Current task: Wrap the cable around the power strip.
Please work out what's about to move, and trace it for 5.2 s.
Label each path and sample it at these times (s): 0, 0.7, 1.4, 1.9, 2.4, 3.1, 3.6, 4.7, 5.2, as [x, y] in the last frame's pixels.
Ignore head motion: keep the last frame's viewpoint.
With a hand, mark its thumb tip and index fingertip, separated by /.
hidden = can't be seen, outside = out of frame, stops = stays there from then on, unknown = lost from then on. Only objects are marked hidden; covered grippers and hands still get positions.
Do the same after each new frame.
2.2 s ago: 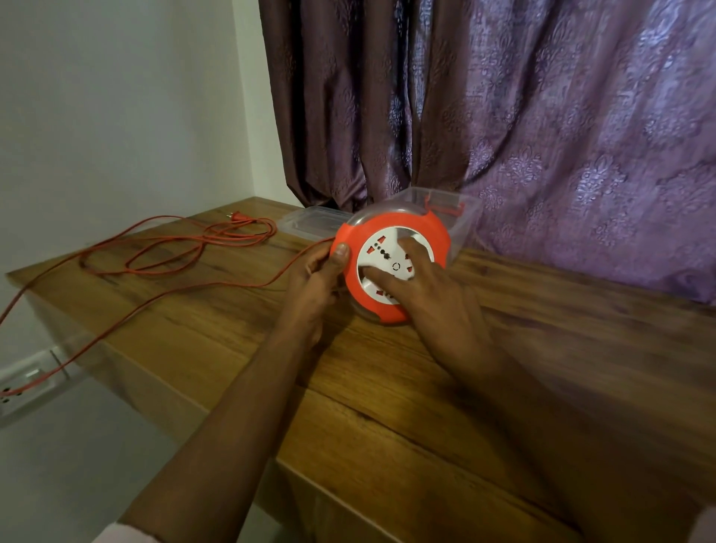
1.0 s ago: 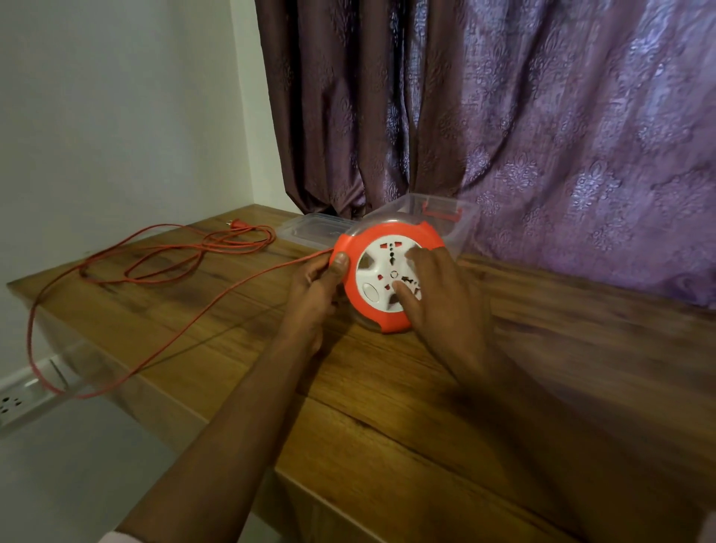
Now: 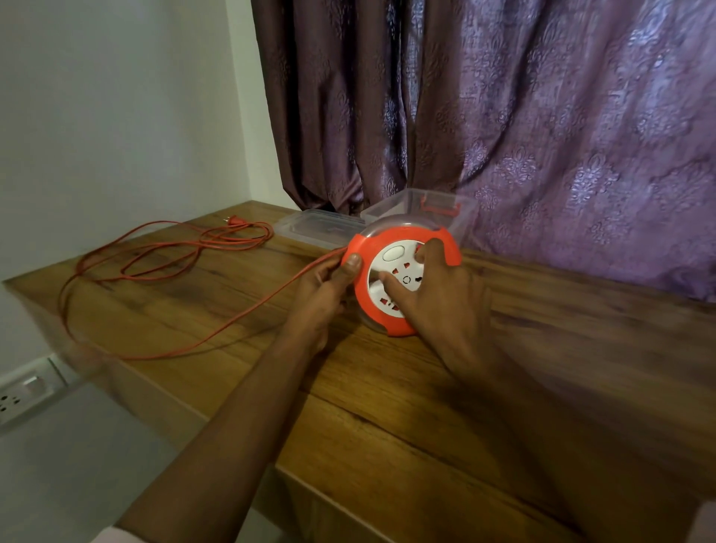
round orange and white power strip reel: [403, 278] [385, 266] [404, 276] [377, 256] [389, 265] [405, 275] [383, 265] [394, 270] [378, 263]
orange power cable with plug: [185, 257] [180, 257] [180, 259] [182, 259] [180, 258] [179, 259] [184, 258] [175, 254] [172, 251]
left hand: [361, 256]/[367, 252] [340, 248]/[350, 247] [360, 253]/[373, 254] [331, 242]/[347, 245] [342, 247]/[355, 247] [359, 250]/[373, 250] [341, 244]/[354, 245] [347, 241]/[360, 239] [333, 238]/[349, 236]
right hand: [384, 271]/[424, 248] [395, 292]/[362, 257] [380, 279]/[415, 248] [404, 288]/[375, 250] [389, 291]/[376, 246] [387, 265]/[427, 253] [402, 291]/[370, 253] [369, 272]/[396, 239] [374, 293]/[351, 259]

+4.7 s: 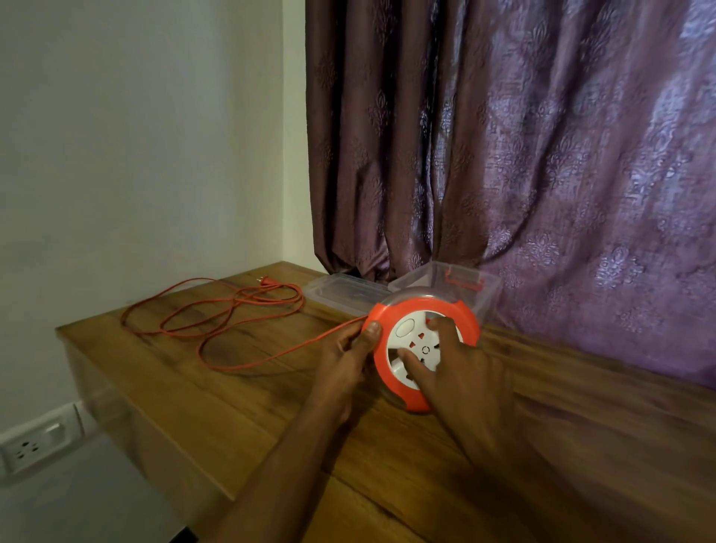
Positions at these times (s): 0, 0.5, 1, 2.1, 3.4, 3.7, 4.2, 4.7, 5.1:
round orange and white power strip reel: [423, 349] [408, 341] [412, 346] [404, 339] [427, 351] [408, 340] [413, 344] [421, 349] [426, 350]
orange power cable with plug: [222, 321] [218, 318] [222, 316] [222, 312] [228, 303] [228, 304] [222, 303] [222, 306] [229, 306]
left hand: [379, 319]/[391, 317] [366, 315]/[380, 313] [370, 316]/[381, 313] [364, 315]/[374, 312] [385, 323]/[395, 316] [366, 313]/[376, 312] [369, 315]/[379, 313] [380, 321]/[388, 317] [386, 325]/[394, 319]
right hand: [398, 350]/[425, 319] [401, 370]/[381, 335] [413, 368]/[394, 323] [405, 369]/[385, 330] [405, 344]/[444, 333] [419, 364]/[412, 319] [410, 373]/[390, 326] [397, 359]/[420, 315] [408, 345]/[442, 331]

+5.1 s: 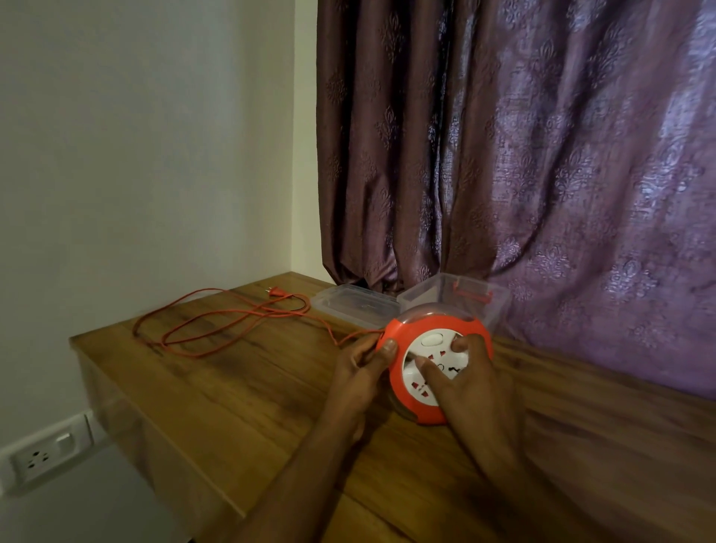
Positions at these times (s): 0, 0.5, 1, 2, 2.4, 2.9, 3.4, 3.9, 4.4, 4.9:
round orange and white power strip reel: [436, 365] [418, 357] [428, 364] [418, 359] [423, 363] [432, 368] [420, 358] [421, 360] [430, 363] [435, 364]
left hand: [396, 339]/[403, 332] [379, 331]/[386, 328] [387, 334]/[398, 333] [378, 333]/[387, 331] [383, 332]/[391, 333] [391, 339]/[401, 336] [382, 332]/[392, 331] [379, 330]/[390, 326] [389, 334]/[400, 330] [396, 337]/[402, 328]
right hand: [418, 359]/[452, 346] [417, 388]/[397, 341] [409, 379]/[423, 327] [416, 388]/[405, 340] [420, 385]/[400, 340] [405, 372]/[433, 333] [420, 374]/[423, 335] [426, 384]/[404, 336] [409, 369]/[431, 326] [427, 353]/[454, 350]

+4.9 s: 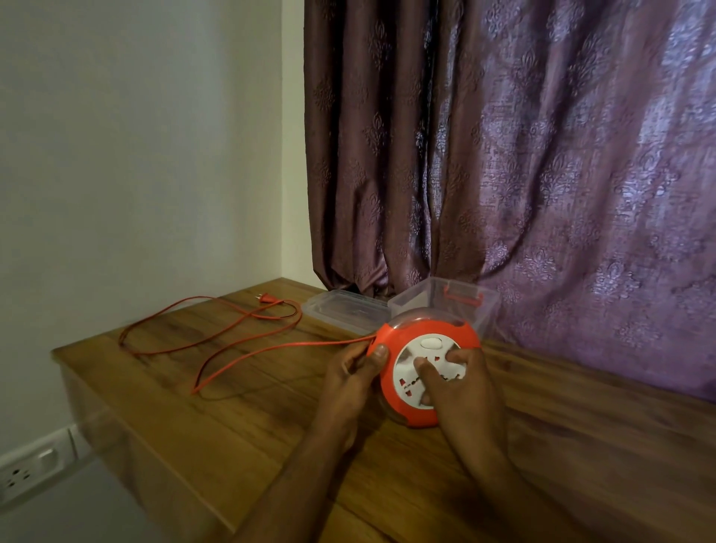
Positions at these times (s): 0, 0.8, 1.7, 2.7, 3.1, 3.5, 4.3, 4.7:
round orange and white power strip reel: [426, 368] [416, 363] [426, 367] [412, 356] [412, 358] [425, 367] [417, 355] [416, 358]
orange power cable with plug: [229, 336] [231, 338] [250, 318] [250, 313] [251, 314] [250, 315] [245, 323] [244, 324]
right hand: [419, 357]/[445, 354] [408, 383]/[404, 332] [412, 360]/[440, 347] [410, 373]/[405, 320] [399, 379]/[413, 321] [404, 370]/[433, 342] [400, 371]/[428, 358] [399, 373]/[414, 320]

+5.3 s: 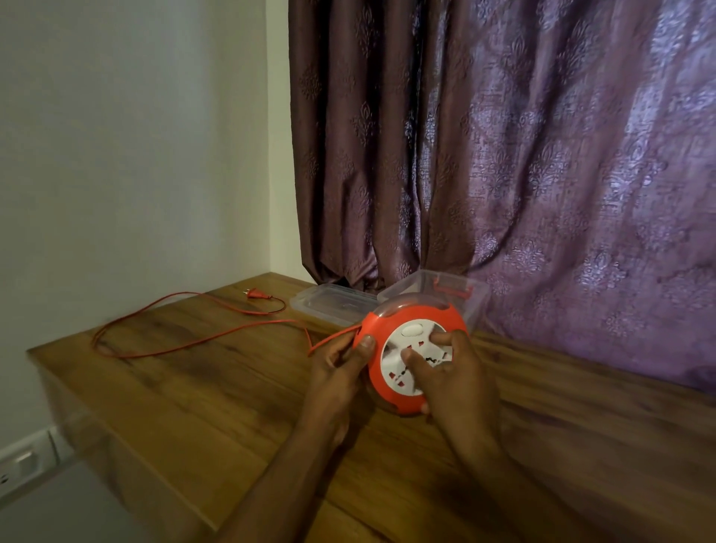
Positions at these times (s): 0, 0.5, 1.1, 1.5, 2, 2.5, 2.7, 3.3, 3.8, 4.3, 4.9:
round orange and white power strip reel: [413, 355] [410, 351] [400, 346] [409, 353] [403, 347] [402, 343] [402, 342] [406, 350] [413, 352] [413, 347] [400, 342]
orange power cable with plug: [218, 335] [211, 342] [204, 344] [205, 345] [186, 364] [187, 384] [185, 386] [185, 388] [200, 387] [204, 390] [194, 394]
left hand: [374, 335]/[384, 325] [373, 335]/[381, 327] [367, 327]/[368, 320] [373, 332]/[380, 322] [366, 330]/[374, 321] [364, 331]/[372, 322] [363, 331]/[372, 321] [367, 334]/[376, 326] [377, 337]/[382, 327] [372, 335]/[378, 329] [359, 329]/[367, 320]
right hand: [405, 346]/[429, 335] [400, 360]/[426, 350] [383, 373]/[395, 312] [388, 365]/[408, 317] [395, 360]/[421, 325] [391, 365]/[423, 334] [393, 365]/[424, 333] [393, 369]/[400, 315] [404, 344]/[428, 334] [414, 356]/[407, 358] [386, 364]/[407, 307]

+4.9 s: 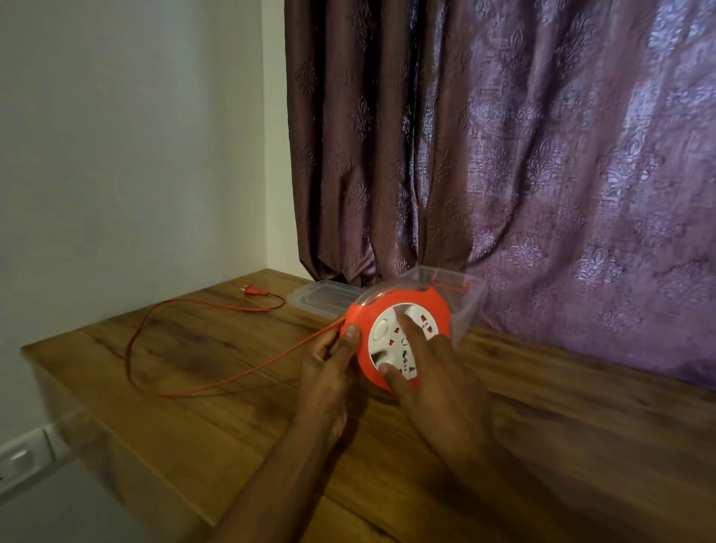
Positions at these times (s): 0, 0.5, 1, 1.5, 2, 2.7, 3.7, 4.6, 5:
orange power cable with plug: [190, 391] [200, 381] [203, 403] [202, 403] [204, 402] [217, 385] [224, 386] [265, 354] [265, 352]
left hand: [357, 325]/[365, 316] [371, 332]/[379, 319] [368, 332]/[374, 325] [366, 332]/[373, 326] [367, 334]/[371, 322] [374, 336]/[377, 324] [369, 333]/[372, 319] [363, 329]/[370, 322] [360, 328]/[369, 318]
right hand: [384, 360]/[405, 303] [392, 344]/[422, 315] [400, 357]/[416, 342] [403, 349]/[405, 346] [389, 356]/[410, 311] [410, 332]/[413, 348] [386, 358]/[410, 313] [391, 358]/[409, 343] [400, 350]/[428, 328]

